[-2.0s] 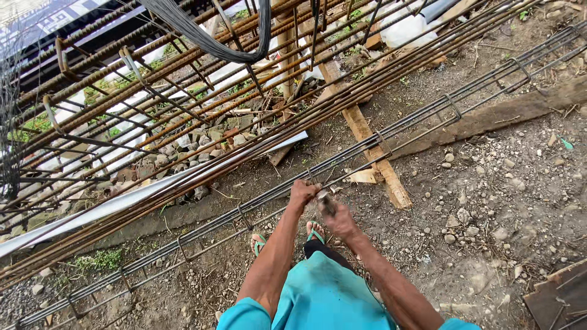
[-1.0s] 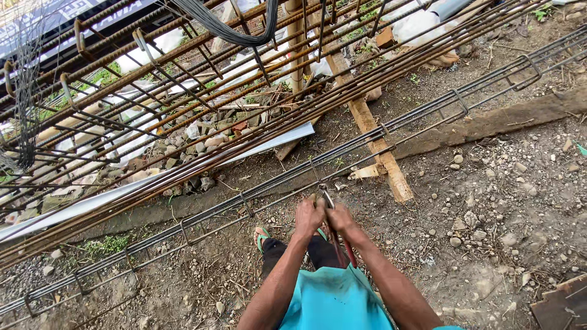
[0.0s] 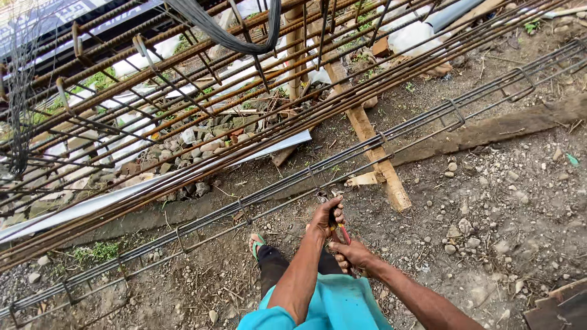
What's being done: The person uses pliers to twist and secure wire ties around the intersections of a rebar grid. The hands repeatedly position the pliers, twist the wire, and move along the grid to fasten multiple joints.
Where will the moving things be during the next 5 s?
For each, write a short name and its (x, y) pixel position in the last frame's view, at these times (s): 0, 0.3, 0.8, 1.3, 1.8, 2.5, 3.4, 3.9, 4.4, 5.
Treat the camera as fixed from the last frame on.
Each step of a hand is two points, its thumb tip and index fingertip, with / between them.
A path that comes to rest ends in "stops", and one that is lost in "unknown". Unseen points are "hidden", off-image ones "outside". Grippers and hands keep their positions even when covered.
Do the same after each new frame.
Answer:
red-handled pliers: (336, 223) (337, 228) (325, 223) (307, 209) (222, 255) (225, 262) (195, 253) (191, 255) (182, 245) (193, 243)
piece of thin tie wire: hidden hidden (357, 278) (293, 268) (195, 241) (174, 230) (174, 227) (171, 230) (166, 231) (163, 238)
left hand: (341, 198)/(341, 206) (341, 201)/(335, 209) (301, 197)/(309, 199) (241, 224)/(245, 219) (188, 236)/(191, 231) (172, 234)/(175, 232) (168, 229)/(179, 222) (168, 223)/(171, 227) (164, 223)/(167, 227) (149, 242)/(154, 241)
right hand: (329, 244)/(337, 252) (336, 248)/(340, 254) (320, 245)/(323, 231) (295, 219)/(290, 209) (199, 246)/(206, 250) (200, 257)/(198, 247) (178, 240)/(184, 240) (173, 238)/(181, 236) (169, 236)/(174, 246) (181, 239)/(183, 241)

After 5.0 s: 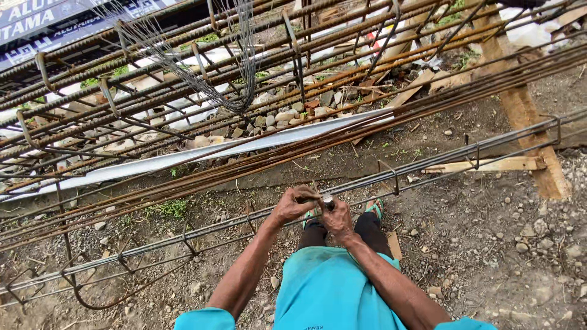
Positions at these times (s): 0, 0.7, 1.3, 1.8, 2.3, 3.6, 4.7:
red-handled pliers: (331, 207) (333, 204) (334, 203) (335, 206) (331, 205) (336, 175) (361, 207)
left hand: (318, 199)/(318, 199) (318, 205)/(317, 203) (313, 201)/(312, 202) (307, 188)/(307, 185) (313, 186)/(314, 181) (317, 194)/(308, 183) (314, 180)/(316, 182)
right hand: (320, 201)/(320, 204) (324, 200)/(326, 208) (319, 197)/(322, 210) (324, 201)/(329, 212) (321, 201)/(324, 210) (318, 190)/(317, 181) (339, 190)/(344, 196)

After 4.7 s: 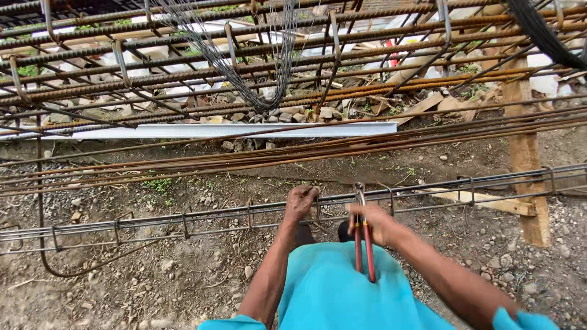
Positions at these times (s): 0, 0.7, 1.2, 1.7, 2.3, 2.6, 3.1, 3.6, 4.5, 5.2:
red-handled pliers: (363, 225) (355, 180) (346, 169) (350, 181) (354, 178) (351, 176) (359, 178) (383, 193) (441, 255) (442, 243)
piece of thin tie wire: (316, 194) (317, 190) (315, 188) hidden hidden hidden hidden hidden (365, 200) (406, 232)
left hand: (317, 186)/(318, 188) (313, 184)/(312, 185) (312, 183)/(314, 185) (333, 195)/(330, 183) (353, 193)/(345, 171) (350, 183)/(343, 174) (360, 186)/(353, 177) (380, 203)/(376, 194) (369, 206)/(370, 207) (420, 236)/(410, 244)
right hand: (345, 204)/(348, 211) (376, 179)/(368, 181) (365, 169)/(347, 168) (354, 193)/(364, 185) (369, 178)/(370, 173) (369, 184)/(364, 175) (366, 173)/(373, 173) (397, 197)/(402, 196) (441, 273)/(444, 272) (436, 247)/(439, 248)

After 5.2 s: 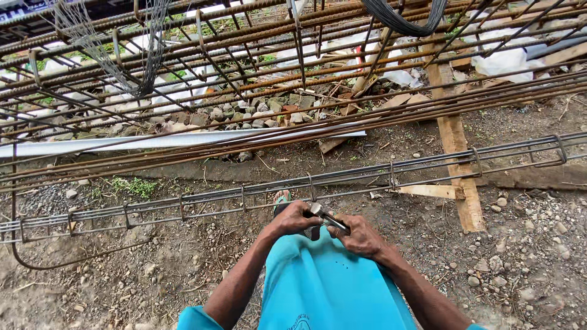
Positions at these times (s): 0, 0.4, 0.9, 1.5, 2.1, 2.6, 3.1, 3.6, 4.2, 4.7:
red-handled pliers: (336, 222) (353, 210) (351, 205) (333, 202) (330, 197) (328, 197) (323, 193) (323, 187) (321, 187) (327, 190)
piece of thin tie wire: (312, 215) (305, 180) (305, 180) (313, 187) (312, 190) (310, 188) (308, 185) (309, 178) stops
left hand: (324, 219)/(316, 227) (304, 183)/(305, 181) (301, 186)/(300, 185) (315, 186)/(308, 185) (311, 191)/(305, 185) (309, 187)/(309, 171) (311, 184)/(311, 178) (311, 172)/(311, 178) stops
right hand: (330, 226)/(333, 227) (343, 214)/(341, 213) (345, 211)/(343, 212) (322, 197)/(322, 199) (318, 193)/(316, 193) (318, 195)/(316, 195) (311, 194)/(312, 194) (310, 185)/(312, 191) stops

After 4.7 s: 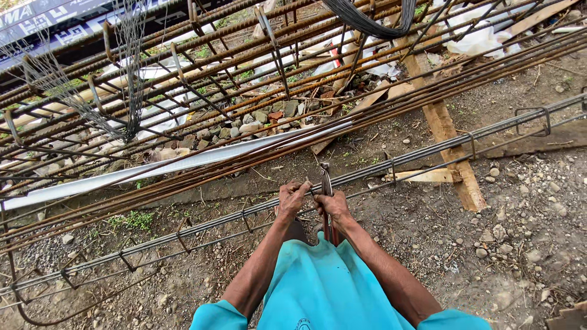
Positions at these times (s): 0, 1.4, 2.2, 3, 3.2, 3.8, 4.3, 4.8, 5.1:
red-handled pliers: (328, 197) (327, 199) (329, 200) (327, 196) (321, 194) (331, 190) (307, 181) (310, 187) (338, 173)
left hand: (309, 183)/(311, 189) (313, 198)/(310, 197) (305, 200)/(306, 199) (304, 183)/(301, 178) (304, 183)/(302, 179) (308, 191)/(302, 177) (313, 194)/(306, 188) (311, 191)/(308, 186) (311, 185)/(310, 186)
right hand: (315, 198)/(315, 196) (314, 198)/(314, 199) (317, 199)/(316, 204) (316, 197)/(314, 198) (317, 198)/(316, 202) (318, 189)/(319, 189) (306, 190)/(305, 189) (313, 197)/(315, 198) (330, 180)/(331, 175)

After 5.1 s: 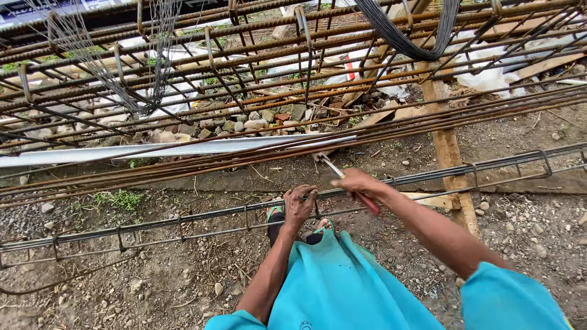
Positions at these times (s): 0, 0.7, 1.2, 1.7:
red-handled pliers: (347, 182) (343, 171) (343, 175) (334, 169)
left hand: (317, 189)/(314, 189) (314, 185)/(313, 186) (316, 184)/(315, 181) (340, 180)/(335, 174)
right hand: (338, 187)/(339, 182) (349, 173)/(346, 171) (348, 177)/(347, 175) (341, 169)/(331, 159)

